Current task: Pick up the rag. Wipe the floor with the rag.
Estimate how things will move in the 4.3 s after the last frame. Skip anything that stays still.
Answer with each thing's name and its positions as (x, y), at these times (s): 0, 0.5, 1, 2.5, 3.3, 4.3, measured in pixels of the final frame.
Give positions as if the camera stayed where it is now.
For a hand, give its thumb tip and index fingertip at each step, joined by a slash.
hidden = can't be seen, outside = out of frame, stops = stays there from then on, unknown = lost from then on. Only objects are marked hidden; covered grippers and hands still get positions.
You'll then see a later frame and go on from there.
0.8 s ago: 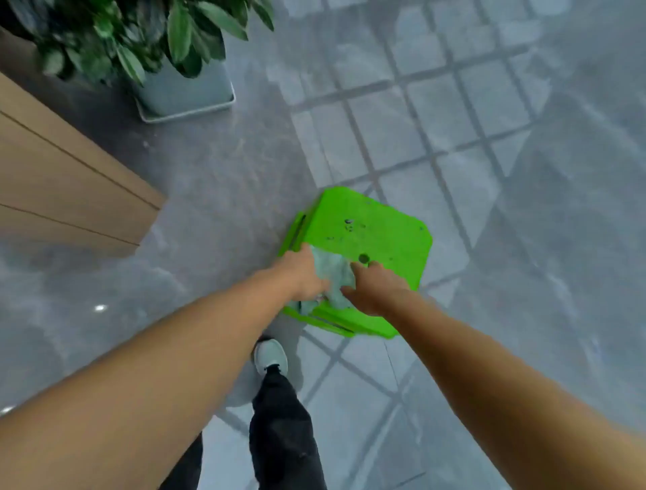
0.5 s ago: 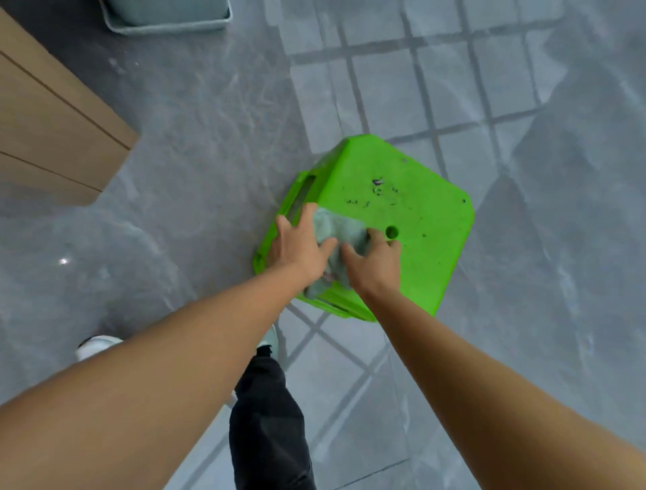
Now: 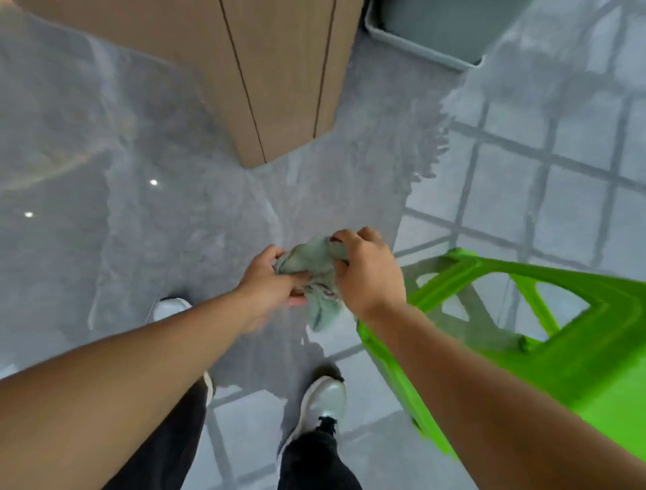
green and pink rag: (316, 275) (264, 184) (322, 154) (326, 159) (172, 99) (215, 177)
left hand: (311, 278)/(298, 267) (245, 190)/(224, 181) (225, 199)/(199, 181) (226, 198)/(200, 181) (173, 189)/(149, 177) (173, 189)/(147, 176)
right hand: (342, 260)/(332, 235) (270, 174)/(276, 153) (301, 172)/(311, 149) (301, 187)/(310, 154) (156, 128)/(153, 99) (197, 210)/(199, 179)

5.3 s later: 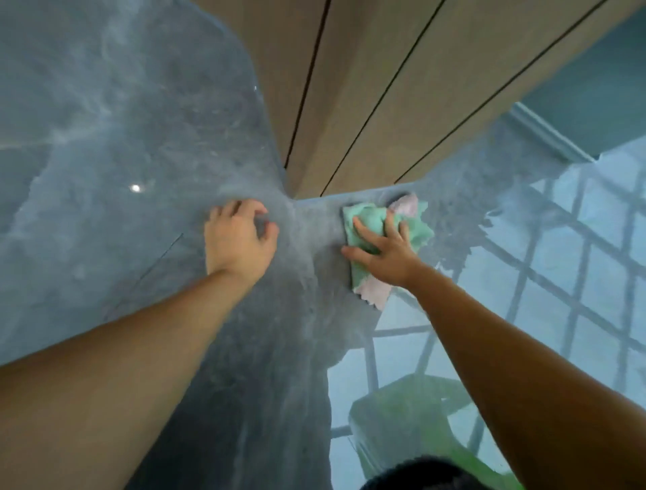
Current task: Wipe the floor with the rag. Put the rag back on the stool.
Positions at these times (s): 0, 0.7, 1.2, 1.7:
green and pink rag: (384, 237) (359, 303) outside hidden
left hand: (269, 225)/(263, 214) (351, 287)/(356, 276) (628, 375)/outside unknown
right hand: (343, 245)/(350, 222) (370, 319)/(376, 328) outside unknown

